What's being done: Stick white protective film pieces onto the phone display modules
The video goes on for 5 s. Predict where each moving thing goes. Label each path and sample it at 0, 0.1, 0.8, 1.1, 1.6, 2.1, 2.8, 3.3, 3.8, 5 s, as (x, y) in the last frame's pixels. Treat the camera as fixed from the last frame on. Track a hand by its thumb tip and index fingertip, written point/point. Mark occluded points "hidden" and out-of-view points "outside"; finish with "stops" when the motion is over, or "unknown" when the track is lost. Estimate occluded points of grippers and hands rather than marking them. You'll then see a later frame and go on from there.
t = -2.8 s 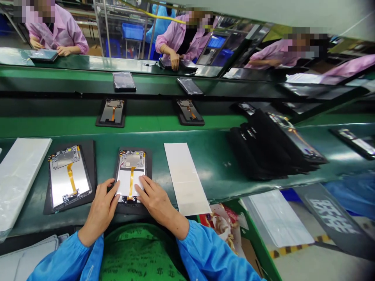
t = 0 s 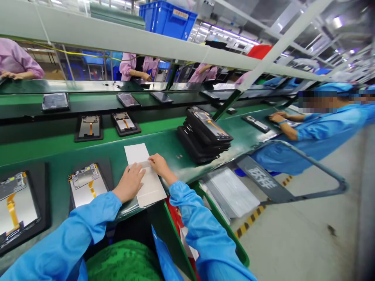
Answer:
small translucent film piece: (143, 165) (143, 165) (143, 165) (143, 165) (143, 164) (101, 172) (80, 179) (80, 178) (81, 178) hidden
left hand: (140, 185)/(145, 173) (140, 184)/(145, 173) (141, 185)/(145, 174) (140, 185)/(144, 174) (142, 186)/(144, 174) (130, 205)/(134, 192) (71, 204)/(83, 191) (73, 200)/(84, 185) (75, 198)/(85, 185) (18, 207)/(23, 197)
right hand: (151, 163)/(148, 161) (149, 163)/(147, 161) (150, 164)/(148, 162) (150, 165)/(148, 163) (150, 162)/(149, 163) (101, 169)/(104, 170) (85, 182)/(85, 183) (84, 181)/(84, 183) (85, 179)/(84, 178) unknown

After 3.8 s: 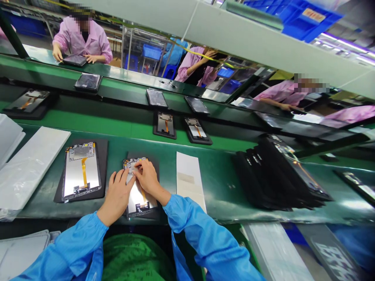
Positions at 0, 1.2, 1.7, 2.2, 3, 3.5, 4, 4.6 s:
flat white battery with black edge: hidden outside outside (101, 198) (178, 198) (181, 210) (177, 203) (184, 210)
tan adhesive backing strips: hidden hidden hidden (116, 184) (187, 196) (199, 198) (167, 210) (170, 212)
left hand: (127, 185)/(135, 176) (95, 177)/(98, 169) unknown

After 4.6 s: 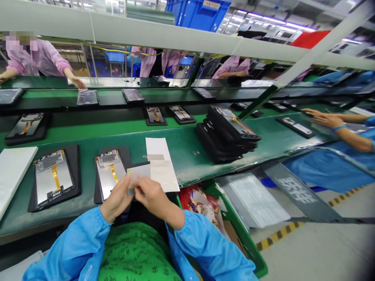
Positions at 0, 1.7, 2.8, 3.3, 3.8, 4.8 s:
flat white battery with black edge: (139, 175) (101, 174) (112, 170) stops
left hand: (133, 175)/(141, 171) (99, 169)/(103, 165) (109, 168)/(105, 165) stops
right hand: (137, 185)/(136, 189) (130, 178)/(129, 170) (121, 155)/(117, 158) (123, 160)/(118, 159) (123, 169)/(117, 166) (124, 174)/(117, 167)

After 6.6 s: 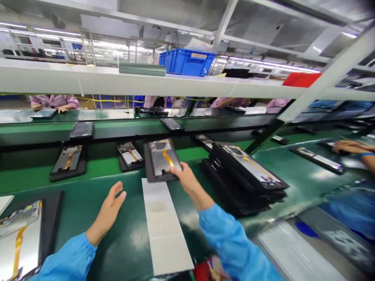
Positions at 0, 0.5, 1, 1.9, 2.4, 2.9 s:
display module on black foam pad: (162, 158) (97, 243) (98, 238) stops
small translucent film piece: hidden (153, 211) (155, 207) (136, 206) (86, 219) (89, 216)
left hand: (122, 193)/(121, 183) (85, 240)/(81, 222) (148, 244)/(154, 226) (148, 262)/(151, 237) (76, 254)/(88, 237) (81, 245)/(94, 227)
right hand: (168, 169)/(173, 164) (129, 243)/(130, 230) (163, 207)/(161, 203) (140, 202)/(141, 203) (93, 220)/(94, 222) (95, 218)/(95, 220)

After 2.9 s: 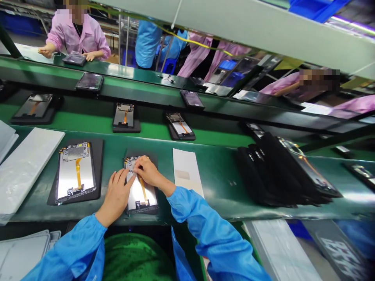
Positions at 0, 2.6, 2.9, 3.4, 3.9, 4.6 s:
flat white battery with black edge: hidden outside (76, 196) (161, 208) (170, 209) (175, 211)
tan adhesive backing strips: hidden hidden (93, 181) (176, 206) (182, 201) (173, 218)
left hand: (126, 186)/(135, 176) outside (54, 191)/(64, 176) (167, 204)/(163, 189) (182, 212)/(174, 191) (173, 200)/(171, 186)
right hand: (135, 170)/(136, 171) (136, 156)/(136, 159) (120, 201)/(106, 197) (181, 226)/(178, 222) (188, 222)/(183, 225) (176, 238)/(168, 233)

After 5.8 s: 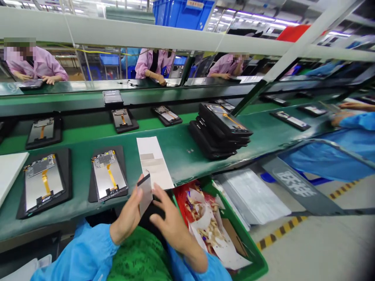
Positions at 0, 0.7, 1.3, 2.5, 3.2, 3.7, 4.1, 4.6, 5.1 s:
display module on black foam pad: (109, 175) (109, 175) (109, 175) (109, 175) (109, 175) (109, 175) (109, 175) (111, 175) (123, 120)
display module on black foam pad: (122, 119) (122, 119) (122, 119) (122, 119) (122, 119) (122, 119) (122, 119) (122, 119) (152, 119)
flat white battery with black edge: (145, 194) (86, 199) (109, 177) (110, 176) (110, 175) (110, 175) (111, 176) (112, 177) (124, 122)
left hand: (140, 188)/(143, 176) (81, 195)/(77, 186) (106, 176)/(98, 170) (101, 181)/(101, 170) (101, 181)/(101, 168) (101, 181)/(101, 169) (101, 182)/(100, 171) (102, 177)/(93, 170) (118, 121)/(112, 119)
right hand: (157, 209)/(160, 186) (111, 173)/(111, 174) (114, 162)/(113, 163) (123, 183)/(118, 179) (122, 182)/(118, 179) (122, 181)/(118, 178) (123, 182)/(118, 179) (127, 178)/(124, 172) (156, 117)/(163, 117)

